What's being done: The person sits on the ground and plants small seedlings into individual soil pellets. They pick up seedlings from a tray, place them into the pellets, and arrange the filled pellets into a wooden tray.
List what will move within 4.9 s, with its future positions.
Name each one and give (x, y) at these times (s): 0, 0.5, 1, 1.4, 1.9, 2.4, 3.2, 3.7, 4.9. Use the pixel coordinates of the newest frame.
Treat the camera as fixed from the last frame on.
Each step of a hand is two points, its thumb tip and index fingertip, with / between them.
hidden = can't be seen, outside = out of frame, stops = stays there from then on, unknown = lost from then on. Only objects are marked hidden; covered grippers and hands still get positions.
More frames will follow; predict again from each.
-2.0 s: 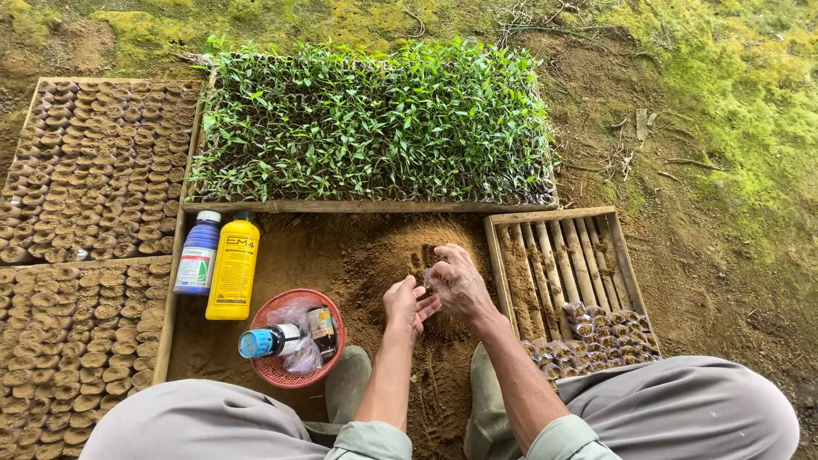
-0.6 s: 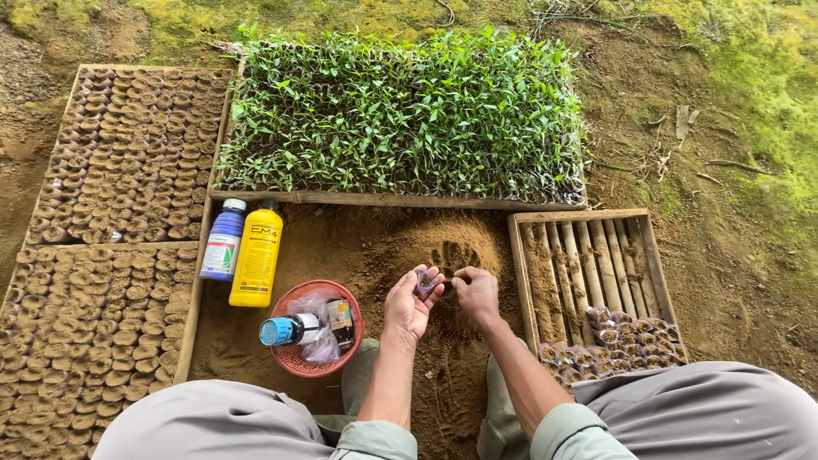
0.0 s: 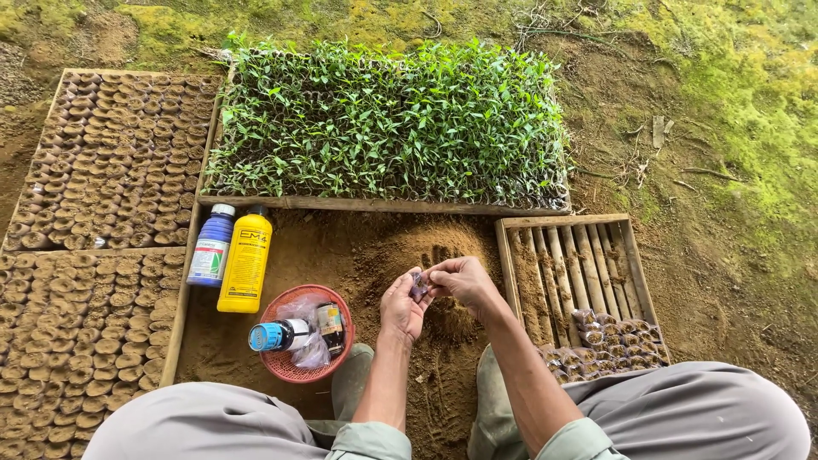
right hand: (432, 275)/(428, 273) (436, 277)/(425, 273) (444, 265)/(436, 263) (438, 297)/(454, 295) (447, 274)/(448, 270) (435, 278)/(429, 271) (441, 285)/(427, 280) (440, 281)/(432, 280) (455, 269)/(454, 262)

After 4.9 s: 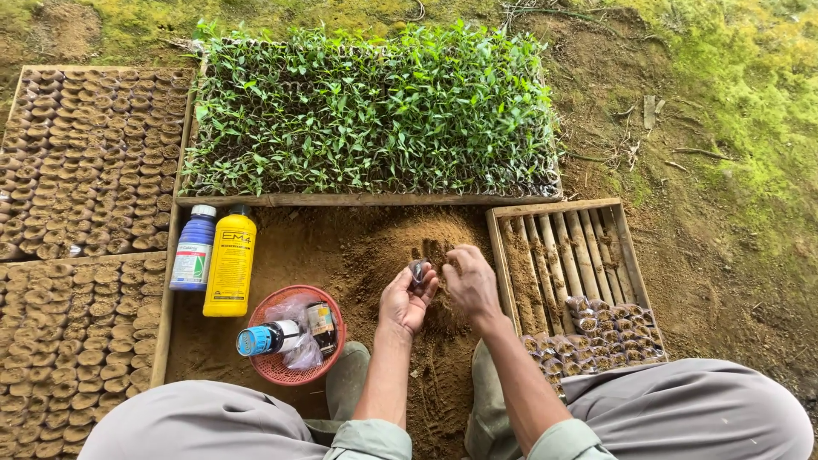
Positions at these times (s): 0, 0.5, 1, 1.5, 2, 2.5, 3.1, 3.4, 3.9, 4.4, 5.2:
right hand: (447, 263)/(445, 256) (448, 275)/(448, 267) (445, 258)/(447, 252) (428, 267)/(425, 258) (429, 266)/(427, 258) (436, 265)/(430, 258) (427, 283)/(434, 278) (431, 274)/(435, 276) (418, 286)/(426, 283) (443, 281)/(447, 263) (441, 261)/(444, 255)

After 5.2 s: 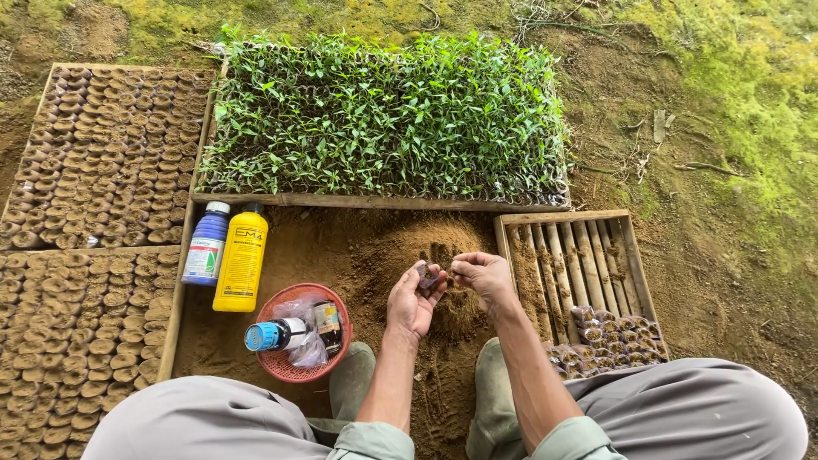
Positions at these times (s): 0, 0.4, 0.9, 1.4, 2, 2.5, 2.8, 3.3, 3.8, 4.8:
right hand: (452, 265)/(455, 258) (436, 268)/(432, 263) (442, 273)/(433, 271) (437, 277)/(433, 280) (435, 289)/(434, 285) (423, 283)/(429, 279) (463, 266)/(465, 255) (453, 275)/(452, 275) (446, 269)/(446, 260) (447, 271)/(435, 266)

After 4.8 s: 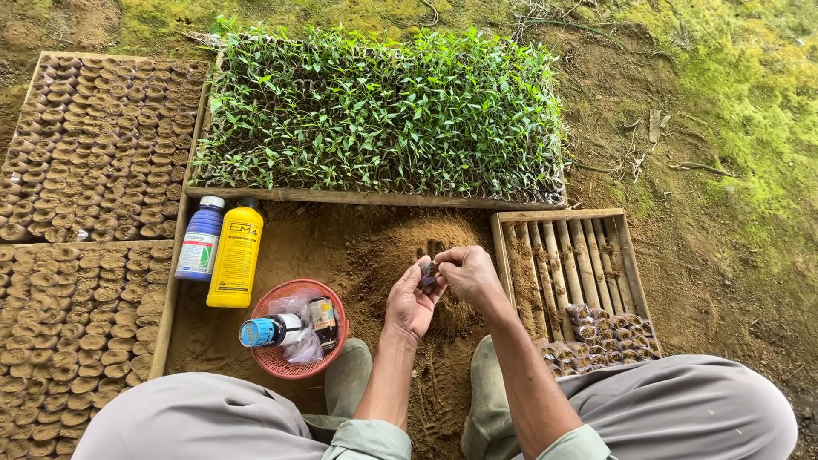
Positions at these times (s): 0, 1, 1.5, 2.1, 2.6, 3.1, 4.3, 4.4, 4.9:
right hand: (445, 270)/(433, 265) (435, 279)/(431, 280) (454, 270)/(452, 265) (451, 278)/(449, 275) (434, 266)/(431, 261) (445, 270)/(433, 262) (429, 282)/(428, 282) stops

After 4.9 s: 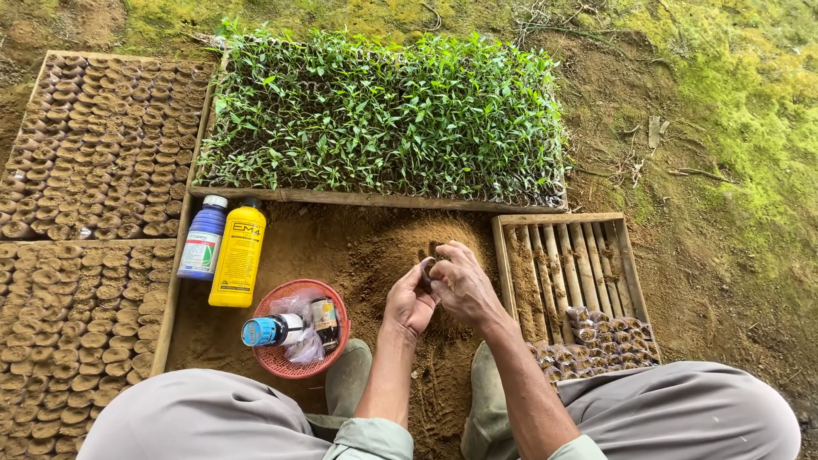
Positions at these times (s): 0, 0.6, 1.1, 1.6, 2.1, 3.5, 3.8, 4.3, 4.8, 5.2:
right hand: (432, 282)/(432, 280) (447, 269)/(436, 260) (444, 288)/(452, 293) (448, 271)/(449, 269) (430, 272)/(425, 271) (434, 273)/(433, 269) (428, 278)/(424, 271) (443, 298)/(452, 296) (433, 270)/(436, 265) (428, 266)/(423, 264)

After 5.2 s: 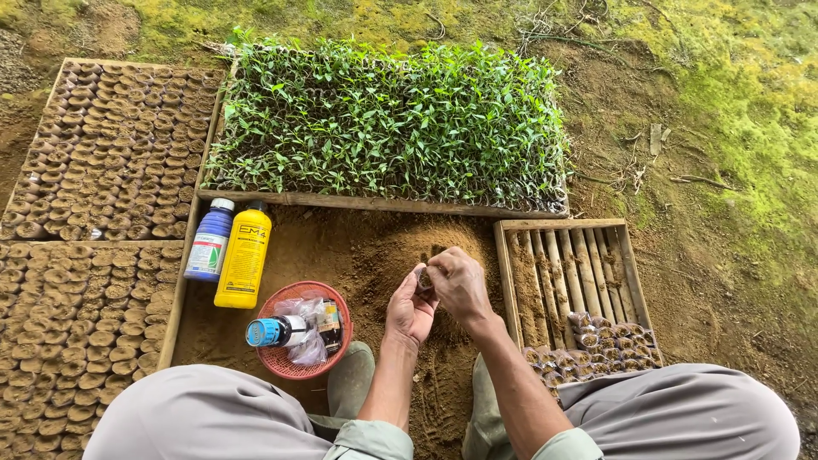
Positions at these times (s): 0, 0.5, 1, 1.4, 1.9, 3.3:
left hand: (412, 273)/(419, 265) (418, 275)/(429, 270) (406, 278)/(418, 269) (406, 276)/(412, 267) (413, 276)/(419, 268) (434, 269)/(443, 260)
right hand: (433, 266)/(428, 264) (431, 275)/(434, 270) (447, 297)/(456, 297) (452, 296)/(450, 302) (428, 278)/(427, 278) (439, 264)/(447, 256)

